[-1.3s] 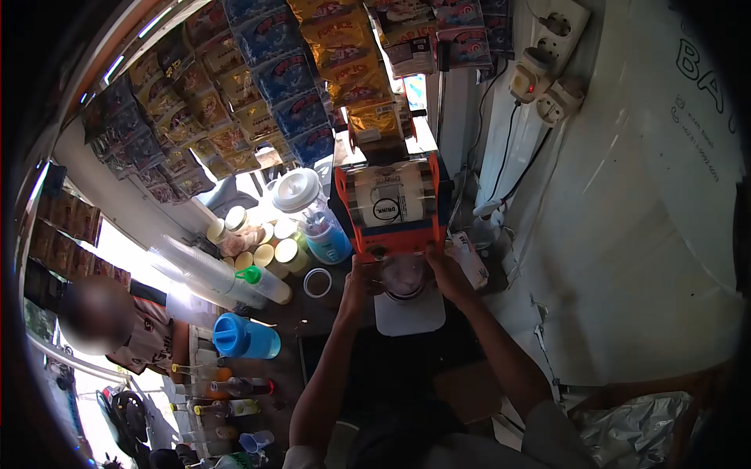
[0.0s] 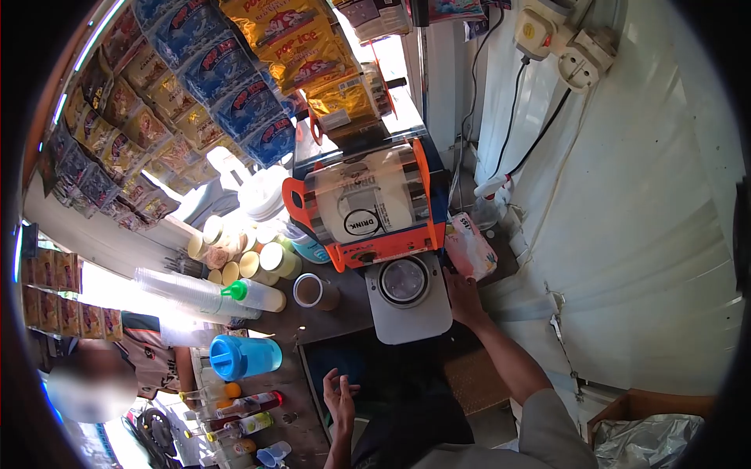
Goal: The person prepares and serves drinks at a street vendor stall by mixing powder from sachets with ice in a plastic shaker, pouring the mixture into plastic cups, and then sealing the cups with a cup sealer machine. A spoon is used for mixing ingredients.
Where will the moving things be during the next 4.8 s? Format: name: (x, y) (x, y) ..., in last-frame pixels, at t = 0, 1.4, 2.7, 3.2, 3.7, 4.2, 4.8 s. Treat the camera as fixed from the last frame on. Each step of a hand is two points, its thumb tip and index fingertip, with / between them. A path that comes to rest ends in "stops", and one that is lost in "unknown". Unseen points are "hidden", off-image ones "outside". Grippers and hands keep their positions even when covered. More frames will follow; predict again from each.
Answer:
grey sliding cup sealer tray: (410, 312) (407, 310) (409, 260) (415, 259) (415, 259) hidden hidden
right hand: (441, 301)/(447, 270) (443, 338)/(451, 326) (415, 264)/(404, 273) (369, 287)/(368, 271) (343, 261)/(348, 231) (270, 38)/(282, 5) outside/(405, 1)

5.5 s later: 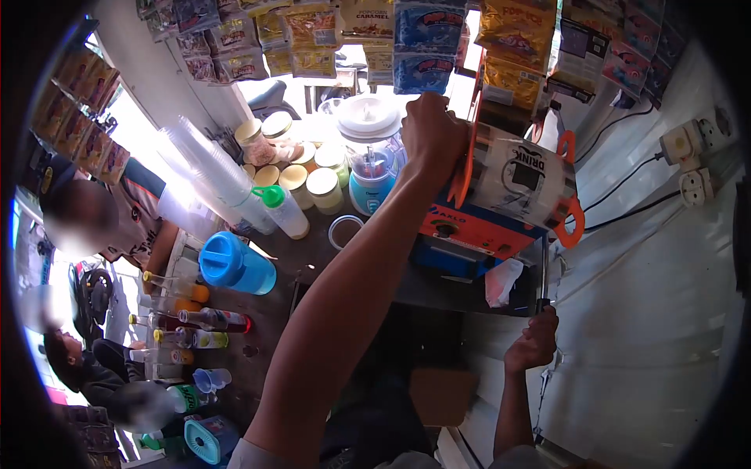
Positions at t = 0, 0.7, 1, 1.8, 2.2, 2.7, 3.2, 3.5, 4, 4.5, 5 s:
plastic cup of pink drink: hidden hidden hidden (462, 261) (452, 270) (455, 275) (215, 380) (177, 414) (223, 397) (229, 397) (229, 397)
cup sealer lever with black grip: (543, 311) (612, 65) (612, 65) (612, 65) (612, 65) (612, 65) hidden hidden hidden hidden hidden
left hand: (449, 115)/(444, 108) (499, 84)/(468, 100) (534, 146)/(462, 73) (415, 256)/(387, 238) (462, 297)/(428, 250) (463, 300)/(439, 255) (315, 384)/(228, 360) (226, 407)/(181, 398) (241, 393)/(217, 399) (263, 423)/(243, 434) (342, 464)/(360, 457)
right hand: (525, 347)/(524, 334) (633, 137)/(638, 111) (499, 269)/(498, 265) (451, 324)/(446, 333) (451, 310)/(453, 300) (459, 317)/(467, 309) (428, 338)/(437, 329) (449, 326)/(444, 323) (415, 328)/(416, 319) (329, 383)/(335, 372) (352, 403)/(357, 393)

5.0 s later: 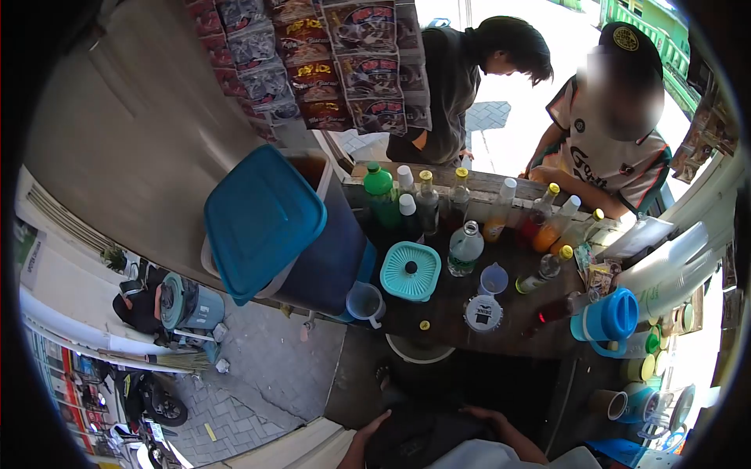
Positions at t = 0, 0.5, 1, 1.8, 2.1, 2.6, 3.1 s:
left hand: (390, 409)/(392, 416) (332, 407)/(334, 418) (315, 399)/(316, 404) (344, 372)/(344, 373) (374, 396)/(369, 395) (456, 379)/(447, 376) (513, 392)/(507, 391)
right hand: (459, 411)/(459, 407) (405, 409)/(415, 402) (386, 406)/(402, 402) (430, 441)/(431, 441) (472, 440)/(470, 440) (513, 444)/(511, 442) outside

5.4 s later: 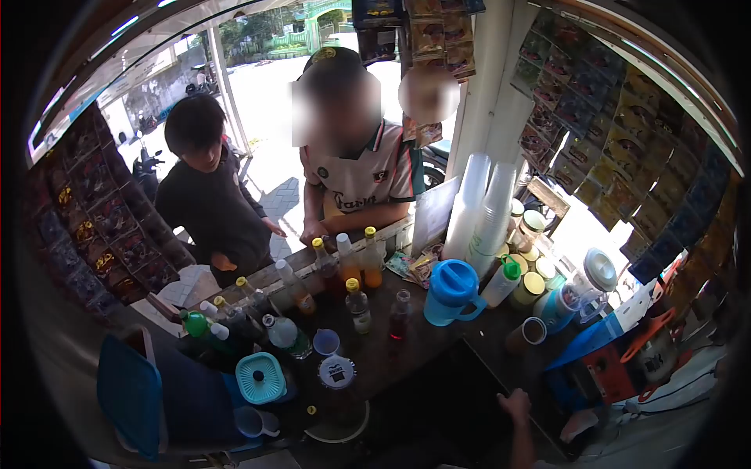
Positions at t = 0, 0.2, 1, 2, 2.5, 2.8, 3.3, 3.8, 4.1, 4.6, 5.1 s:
plastic cup of pink drink: (337, 373) (337, 373) (337, 373) (337, 373) (337, 373) (337, 373) (333, 372) (331, 375) (332, 374) (318, 348) (305, 305)
black wrapped straw: hidden hidden hidden (499, 207) (346, 370) (347, 371) (334, 366) (330, 362) (332, 358) (340, 332) (323, 278)

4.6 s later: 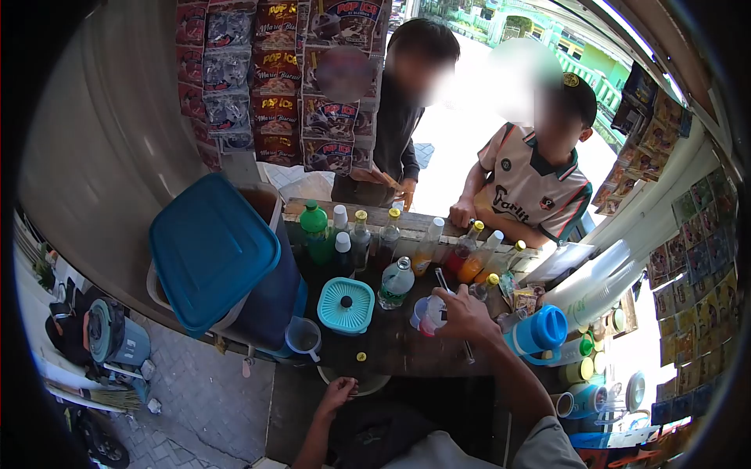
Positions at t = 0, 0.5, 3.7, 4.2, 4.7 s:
plastic cup of pink drink: (432, 314) (452, 273) hidden (419, 218) (419, 218)
black wrapped straw: (453, 311) (474, 260) hidden (421, 207) (421, 207)
banknote: (393, 184) hidden hidden hidden (365, 466)
right hand: (436, 333)/(437, 295) (461, 287)/(459, 244) unknown

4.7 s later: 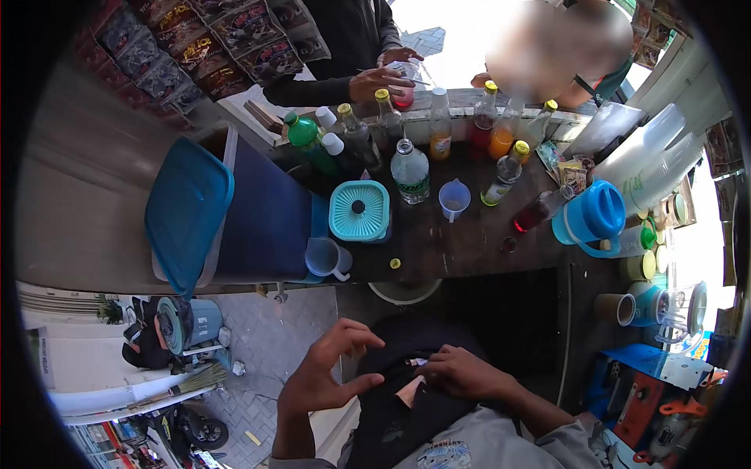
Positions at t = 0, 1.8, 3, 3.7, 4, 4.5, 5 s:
clear plastic bag: hidden hidden hidden hidden (590, 28) (491, 87) (443, 156)

